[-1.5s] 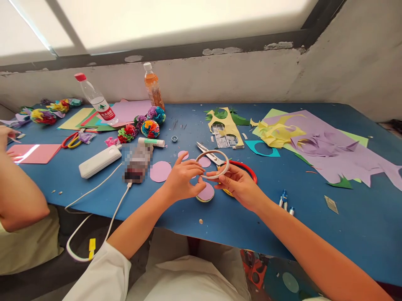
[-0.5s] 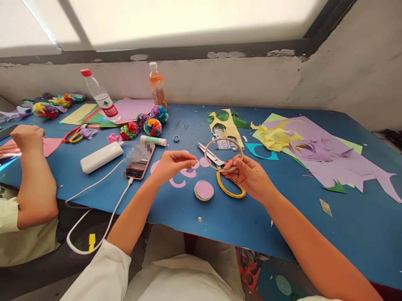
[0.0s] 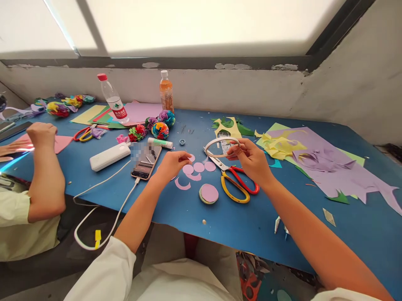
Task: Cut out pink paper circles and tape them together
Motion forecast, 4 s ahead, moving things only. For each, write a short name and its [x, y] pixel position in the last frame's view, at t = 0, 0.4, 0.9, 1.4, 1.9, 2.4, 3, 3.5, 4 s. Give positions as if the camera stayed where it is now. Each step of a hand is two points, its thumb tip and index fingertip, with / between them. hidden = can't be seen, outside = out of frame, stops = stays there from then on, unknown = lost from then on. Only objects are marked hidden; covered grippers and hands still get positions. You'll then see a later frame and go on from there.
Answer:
thin white tape roll: [222, 147] [216, 144] [211, 147] [207, 150] [203, 152] [199, 155] [198, 158] stops
left hand: [189, 161]/[192, 159] [186, 173]/[188, 167] [187, 173]/[188, 171] [187, 173]/[188, 171] [192, 168]/[193, 167] [184, 166]/[188, 165] [184, 164]/[189, 163] [183, 165]/[188, 164] [184, 166]/[188, 167]
right hand: [232, 145]/[229, 144] [226, 142]/[223, 141] [219, 146]/[217, 146] [215, 148]/[214, 148] [210, 150]/[209, 150] [207, 153]/[206, 154] [206, 156]/[205, 156] stops

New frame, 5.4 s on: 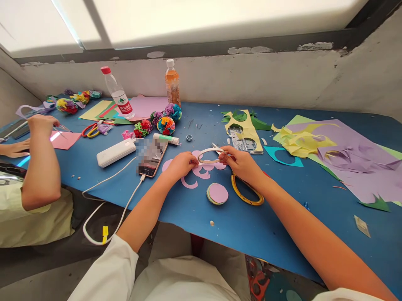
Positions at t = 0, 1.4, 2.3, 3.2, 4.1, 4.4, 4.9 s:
left hand: [194, 164]/[198, 166] [198, 167]/[198, 166] [195, 167]/[199, 169] [193, 169]/[203, 168] [194, 175]/[203, 169] stops

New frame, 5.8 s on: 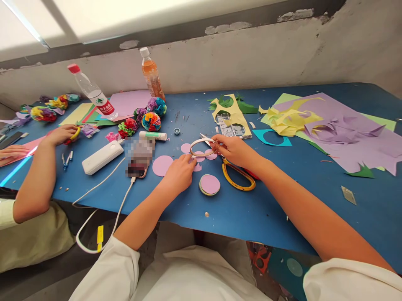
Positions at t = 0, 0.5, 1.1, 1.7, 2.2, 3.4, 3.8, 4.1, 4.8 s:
thin white tape roll: [203, 148] [207, 148] [213, 147] [212, 149] [210, 150] [211, 151] [211, 152] stops
left hand: [188, 169]/[195, 162] [191, 170]/[196, 164] [192, 166]/[200, 156] [199, 166]/[205, 162] [200, 165]/[203, 163] [197, 168]/[205, 160] stops
right hand: [212, 144]/[210, 146] [215, 142]/[212, 145] [221, 141]/[217, 139] [218, 140]/[209, 133] [216, 141]/[207, 134] [224, 142]/[209, 137] [221, 142]/[204, 140] [220, 143]/[205, 143] [225, 144]/[210, 142]

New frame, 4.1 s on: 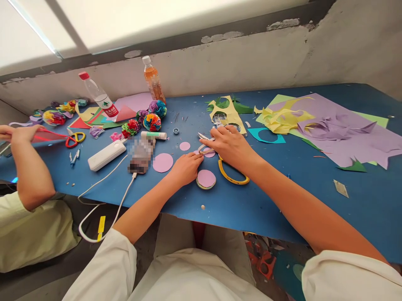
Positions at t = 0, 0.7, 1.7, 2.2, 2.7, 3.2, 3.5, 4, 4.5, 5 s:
thin white tape roll: [209, 148] [210, 150] [219, 141] [210, 148] [208, 151] [210, 151] [205, 152] [203, 152] [210, 151] [208, 149]
small pink paper circle: hidden hidden [195, 152] hidden hidden hidden hidden hidden hidden [195, 160]
left hand: [194, 165]/[203, 157] [195, 163]/[203, 156] [182, 141]/[185, 137] [192, 158]/[199, 157] [192, 161]/[199, 163] [195, 162]/[196, 164] [189, 162]/[189, 165] [189, 163]/[191, 166] [188, 162]/[192, 165] [184, 155]/[190, 157]
right hand: [215, 140]/[202, 141] [220, 140]/[207, 139] [222, 131]/[213, 125] [214, 139]/[201, 134] [215, 144]/[198, 143] [222, 145]/[199, 143] [211, 148]/[196, 135] [213, 145]/[198, 149] [213, 146]/[200, 136] [212, 145]/[206, 140]

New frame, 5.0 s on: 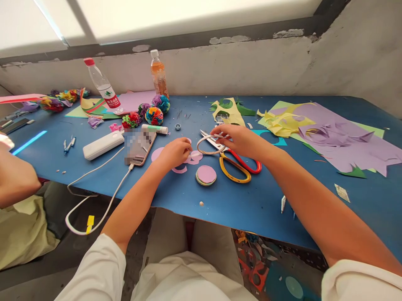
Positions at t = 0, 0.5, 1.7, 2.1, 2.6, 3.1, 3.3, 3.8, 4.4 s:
thin white tape roll: [211, 145] [204, 147] [199, 132] [197, 132] [204, 126] [200, 131] [200, 133] stops
small pink paper circle: [197, 156] [193, 160] [183, 157] [185, 157] [184, 154] [182, 151] stops
small pink paper circle: hidden hidden [175, 166] [177, 166] [176, 161] [174, 157] [172, 158] stops
left hand: [185, 150]/[191, 152] [192, 151]/[203, 145] [191, 137]/[189, 135] [190, 140]/[188, 139] [197, 143]/[196, 142] [201, 157]/[199, 159] stops
right hand: [216, 139]/[209, 136] [216, 138]/[202, 139] [206, 151]/[200, 151] [207, 147]/[202, 146] [211, 133]/[209, 133] [207, 137]/[208, 137] [206, 138]/[207, 138] stops

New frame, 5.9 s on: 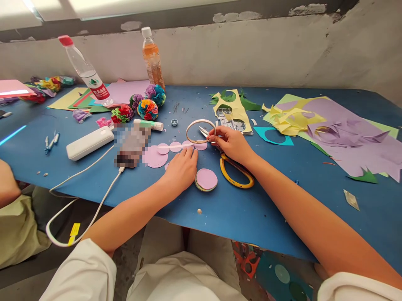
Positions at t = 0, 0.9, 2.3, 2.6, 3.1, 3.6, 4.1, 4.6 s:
thin white tape roll: [201, 131] [200, 133] [203, 137] [205, 137] [204, 139] [210, 126] [208, 133] [201, 146]
small pink paper circle: [163, 148] [163, 144] [163, 144] [163, 143] [163, 144] [163, 142] [167, 139] [167, 145]
left hand: [192, 162]/[195, 151] [192, 161]/[194, 151] [194, 163]/[197, 150] [193, 163]/[197, 151] [193, 162]/[197, 154] [193, 155]/[194, 145] [205, 151]/[203, 140] [204, 150]/[203, 154]
right hand: [208, 137]/[209, 136] [209, 138]/[207, 138] [226, 137]/[209, 126] [232, 135]/[212, 125] [227, 137]/[208, 127] [223, 125]/[213, 118] [215, 122]/[214, 117] [207, 141]/[204, 135]

